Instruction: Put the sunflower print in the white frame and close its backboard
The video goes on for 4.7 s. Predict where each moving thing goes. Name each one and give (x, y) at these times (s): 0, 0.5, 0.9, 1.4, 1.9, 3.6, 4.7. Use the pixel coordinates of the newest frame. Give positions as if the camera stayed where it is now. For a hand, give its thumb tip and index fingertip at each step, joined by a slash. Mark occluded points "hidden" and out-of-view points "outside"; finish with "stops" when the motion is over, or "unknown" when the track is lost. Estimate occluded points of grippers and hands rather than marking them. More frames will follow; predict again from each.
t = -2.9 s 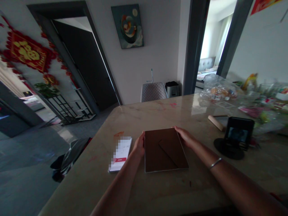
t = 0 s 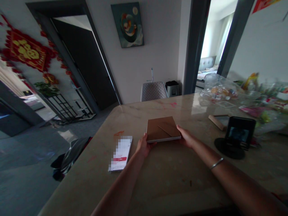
brown backboard with stand: (162, 128) (162, 130) (163, 130) (163, 130) (163, 131) (186, 115) (187, 122)
left hand: (146, 133)/(149, 133) (145, 132)/(150, 131) (145, 132)/(149, 131) (148, 134)/(149, 130) (153, 137)/(155, 132) (147, 140)/(147, 132) (149, 138)/(147, 132)

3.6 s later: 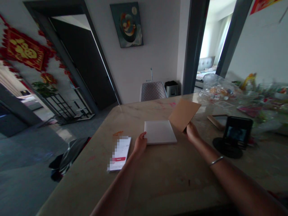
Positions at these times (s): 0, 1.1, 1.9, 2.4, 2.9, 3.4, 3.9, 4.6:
brown backboard with stand: (184, 115) (185, 122) stops
right hand: (185, 121)/(182, 121) (190, 123)/(195, 117) (167, 138)/(166, 131) (161, 139)/(160, 137) (154, 144)/(155, 143) (158, 142)/(158, 142) (165, 136)/(165, 138) (201, 121)/(199, 115)

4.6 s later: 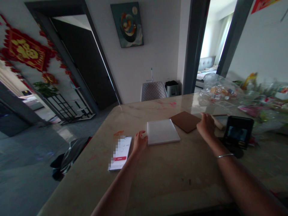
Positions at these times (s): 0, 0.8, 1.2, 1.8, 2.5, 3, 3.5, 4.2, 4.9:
left hand: (146, 136)/(144, 132) (150, 139)/(150, 134) (149, 137)/(151, 133) (151, 138)/(154, 134) (154, 143)/(157, 135) (152, 145)/(157, 136) (151, 145)/(155, 135) (153, 141)/(154, 135) (154, 139)/(153, 136)
right hand: (201, 121)/(200, 114) (180, 135)/(178, 132) (177, 135)/(175, 134) (162, 141)/(159, 139) (164, 140)/(160, 138) (164, 140)/(161, 137) (164, 139)/(160, 138) (164, 146)/(159, 141) (158, 148)/(154, 139)

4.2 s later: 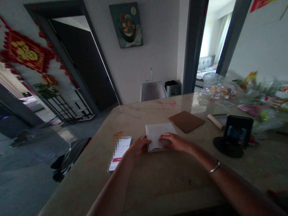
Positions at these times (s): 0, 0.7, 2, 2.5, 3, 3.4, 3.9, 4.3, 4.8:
white picture frame: (161, 137) (161, 136) (161, 134) (161, 134) (161, 134) (161, 134) (161, 135) (161, 138) (164, 147)
sunflower print: (160, 134) (160, 133) (169, 120) (162, 127) (160, 131) (161, 133) (161, 134) (161, 138) (164, 146)
left hand: (153, 142)/(153, 136) (153, 140)/(153, 137) (150, 138)/(150, 134) (150, 134)/(150, 132) (159, 146)/(159, 137) (155, 141)/(156, 136) (146, 143)/(149, 138) (146, 139)/(147, 132) (144, 138)/(148, 139)
right hand: (163, 146)/(159, 141) (157, 149)/(154, 140) (172, 124)/(173, 124) (172, 130)/(171, 128) (170, 131)/(169, 132) (174, 132)/(172, 133) (173, 134)/(174, 135) (171, 132)/(169, 129) (172, 130)/(170, 129)

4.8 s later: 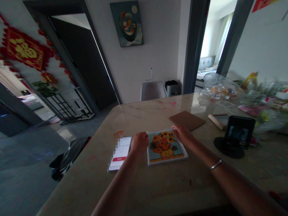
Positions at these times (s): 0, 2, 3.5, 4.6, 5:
white picture frame: (165, 146) (165, 146) (162, 137) stops
brown backboard with stand: (187, 121) (187, 121) (187, 120) (188, 119) (185, 108)
sunflower print: (165, 146) (165, 145) (162, 136) stops
left hand: (145, 138)/(148, 138) (152, 143)/(145, 140) (152, 140)/(146, 131) stops
right hand: (173, 130)/(171, 129) (173, 138)/(172, 129) (184, 128)/(183, 124) (185, 126)/(184, 126) (193, 119)/(190, 114)

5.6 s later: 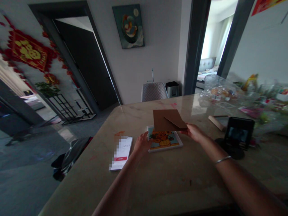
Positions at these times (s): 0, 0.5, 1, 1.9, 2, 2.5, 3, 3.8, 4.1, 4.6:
brown backboard with stand: (168, 121) (163, 130) (163, 135) stops
sunflower print: (164, 139) (165, 146) (165, 146) hidden hidden hidden hidden hidden hidden hidden
left hand: (151, 139)/(148, 132) (145, 134)/(148, 130) (149, 136)/(147, 131) (149, 134)/(150, 133) (149, 134)/(151, 133) (149, 135)/(151, 133) (150, 136)/(151, 136) (152, 140)/(152, 136) (152, 141)/(152, 135) (150, 141)/(152, 136)
right hand: (183, 124)/(179, 124) (180, 131)/(177, 131) (178, 131)/(179, 135) (176, 132)/(179, 137) (176, 132)/(179, 137) (176, 132)/(178, 137) (176, 133)/(179, 138) (176, 133)/(180, 137) (176, 132)/(179, 136) (176, 131)/(177, 134)

